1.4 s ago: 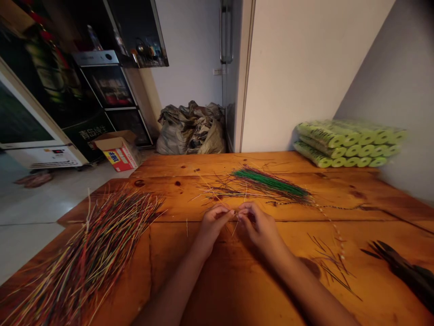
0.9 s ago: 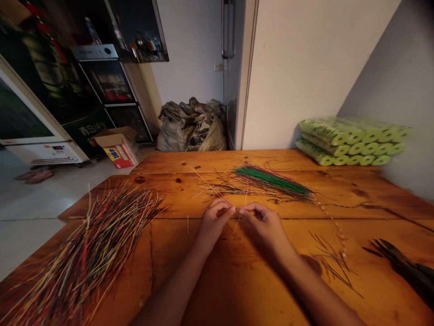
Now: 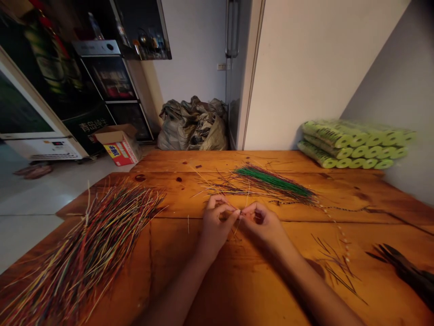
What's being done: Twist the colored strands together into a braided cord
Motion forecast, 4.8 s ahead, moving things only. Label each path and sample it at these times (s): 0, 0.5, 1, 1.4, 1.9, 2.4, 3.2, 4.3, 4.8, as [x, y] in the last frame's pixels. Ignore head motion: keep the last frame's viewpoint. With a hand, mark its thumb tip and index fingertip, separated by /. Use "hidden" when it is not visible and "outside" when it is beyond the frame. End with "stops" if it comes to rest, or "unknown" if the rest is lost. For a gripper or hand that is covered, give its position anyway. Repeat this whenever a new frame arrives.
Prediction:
right hand: [240, 215]/[245, 215] [242, 212]/[244, 203] [243, 212]/[248, 204] [244, 213]/[247, 204] [246, 214]/[248, 209] [246, 207]/[248, 210] [245, 215]/[246, 218] [244, 210]/[240, 208] [243, 211]/[239, 211]

